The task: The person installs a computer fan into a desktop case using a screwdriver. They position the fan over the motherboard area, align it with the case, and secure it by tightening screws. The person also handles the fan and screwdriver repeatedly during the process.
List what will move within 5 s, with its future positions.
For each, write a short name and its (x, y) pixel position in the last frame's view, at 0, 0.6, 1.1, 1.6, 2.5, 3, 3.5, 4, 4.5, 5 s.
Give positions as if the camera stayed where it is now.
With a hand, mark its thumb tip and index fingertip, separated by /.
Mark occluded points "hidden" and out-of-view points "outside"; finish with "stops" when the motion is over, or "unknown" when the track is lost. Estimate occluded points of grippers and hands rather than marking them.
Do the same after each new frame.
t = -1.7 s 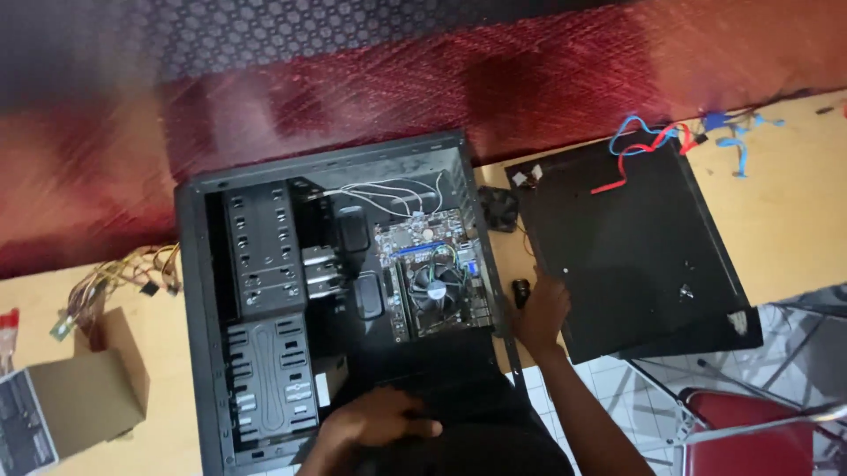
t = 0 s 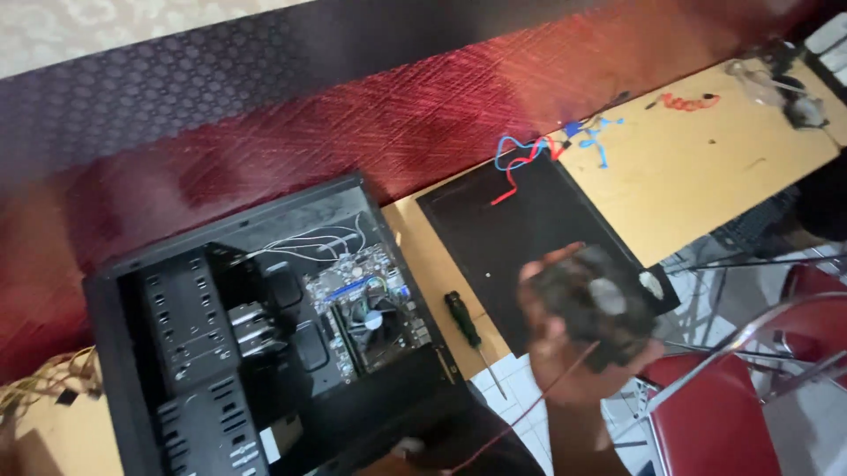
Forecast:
black computer case fan: (596, 304) (596, 296) (554, 277) (526, 279) (422, 356) (401, 389) (376, 387) (330, 402) (251, 401) (317, 408)
right hand: (654, 348)/(586, 255) (644, 320)/(583, 252) (595, 283)/(567, 250) (564, 272)/(544, 246) (436, 391)/(433, 305) (437, 401)/(387, 328) (404, 412)/(383, 328) (486, 347)/(482, 314) (334, 366)/(330, 372) (357, 384)/(322, 350)

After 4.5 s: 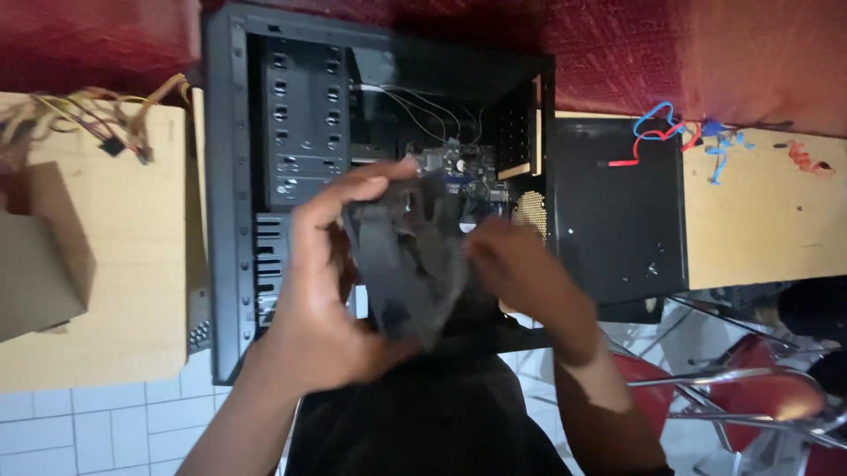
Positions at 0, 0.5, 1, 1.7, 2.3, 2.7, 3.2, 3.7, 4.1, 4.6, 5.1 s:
black computer case fan: (408, 258) (424, 285) (425, 283) (441, 286) (444, 278) (444, 277) (446, 282) (446, 284) (445, 285) (448, 285) (452, 291)
left hand: (431, 338)/(375, 194) (408, 324)/(425, 240) (415, 322)/(425, 249) (444, 316)/(436, 252) (438, 325)/(431, 244) (438, 325)/(431, 244) (439, 328)/(434, 247) (438, 329)/(433, 248) (438, 330)/(436, 251) (438, 329)/(436, 253) (430, 332)/(439, 261)
right hand: (474, 258)/(464, 261) (451, 278)/(435, 231) (512, 286)/(509, 266) (442, 134)/(451, 132) (432, 120)/(429, 133) (474, 122)/(471, 111) (437, 127)/(421, 117) (448, 114)/(455, 117) (447, 139)/(440, 136) (450, 108)/(454, 113) (481, 141)/(481, 121)

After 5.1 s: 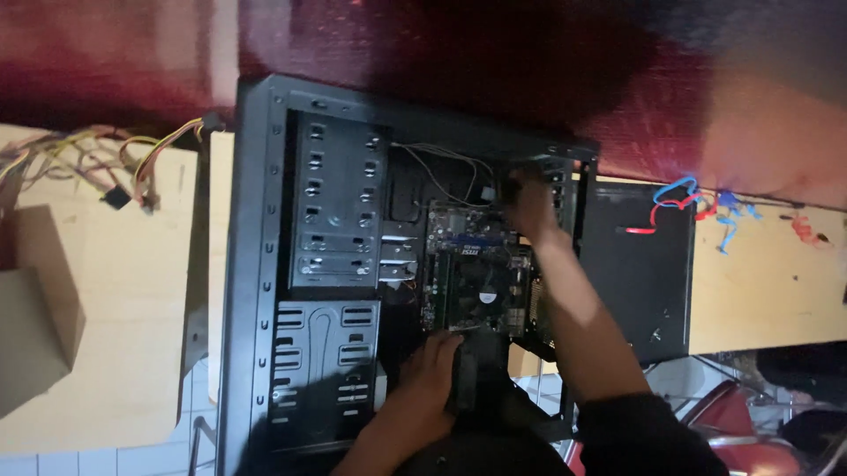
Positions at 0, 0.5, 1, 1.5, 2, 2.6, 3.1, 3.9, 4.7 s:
black computer case fan: (471, 373) (470, 374) (467, 375) (467, 374) (473, 373) (473, 380) (473, 367) (431, 327) (428, 339)
bundle of white case wires: (447, 167) (450, 166) (448, 164) (451, 154) (459, 144) (432, 156) (469, 176) stops
left hand: (445, 416)/(460, 338) (445, 421)/(459, 340) (449, 425)/(458, 337) (450, 421)/(457, 336) (456, 418)/(465, 339) (453, 423)/(462, 338) (489, 413)/(459, 318) (453, 367)/(419, 293) (448, 370)/(422, 298)
right hand: (506, 198)/(507, 177) (500, 172)/(495, 183) (490, 184)/(480, 169) (499, 162)/(487, 167) (508, 178)/(499, 152) (475, 182)/(468, 159) (600, 287)/(611, 248) (583, 389)/(593, 377) (652, 307)/(646, 314)

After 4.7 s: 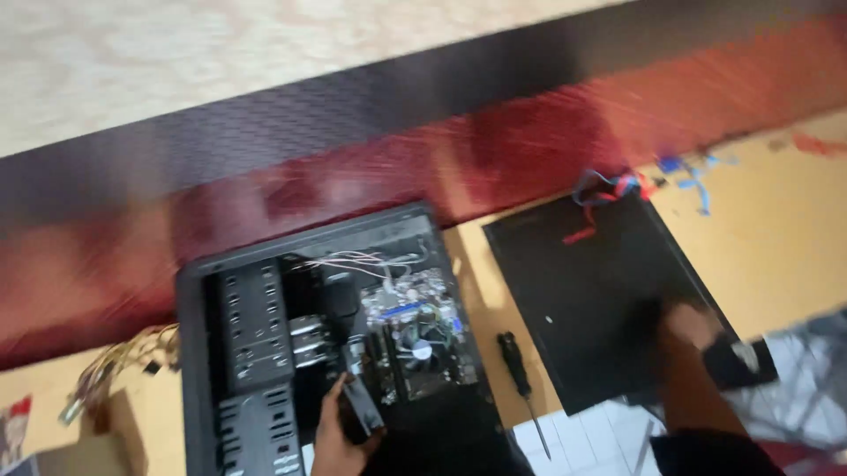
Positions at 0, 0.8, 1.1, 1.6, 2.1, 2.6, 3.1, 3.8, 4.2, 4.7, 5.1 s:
black computer case fan: (359, 407) (319, 425) (340, 415) (219, 374) (271, 325) (348, 366) (411, 392) (411, 378) (429, 354) (443, 348) (444, 346)
small silver screw: hidden hidden hidden (588, 320) (573, 324) (577, 327) (543, 326) (504, 339) (509, 336) (507, 338) (522, 316)
left hand: (385, 432)/(346, 373) (291, 471)/(311, 377) (300, 413)/(334, 366) (186, 400)/(209, 299) (259, 353)/(266, 265) (358, 410)/(363, 329) (422, 408)/(407, 368) (385, 375)/(390, 337) (436, 363)/(417, 335) (458, 355)/(436, 324) (453, 354)/(437, 322)
right hand: (668, 304)/(672, 314) (658, 306)/(663, 308) (639, 295)/(650, 303) (592, 322)/(592, 317) (577, 330)/(577, 320) (579, 333)/(580, 326) (545, 335)/(547, 325) (514, 342)/(512, 336) (516, 345)/(515, 335) (515, 343)/(516, 334) (527, 322)/(529, 311)

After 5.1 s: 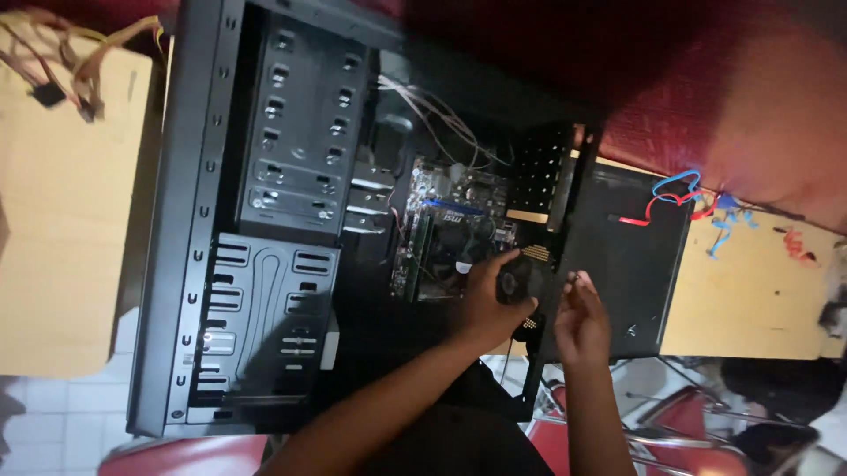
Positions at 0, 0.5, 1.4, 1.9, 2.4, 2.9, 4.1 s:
small silver screw: (572, 275) hidden hidden hidden (564, 276) (546, 279) (584, 262)
left hand: (534, 299)/(517, 249) (535, 296)/(516, 250) (541, 303)/(521, 254) (539, 306)/(517, 258) (540, 304)/(520, 257) (541, 303)/(513, 258) (491, 299)/(468, 268)
right hand: (578, 285)/(580, 274) (567, 281)/(568, 267) (563, 278)/(557, 278) (561, 279)/(551, 275) (560, 287)/(555, 277) (554, 280)/(551, 272) (579, 270)/(590, 267)

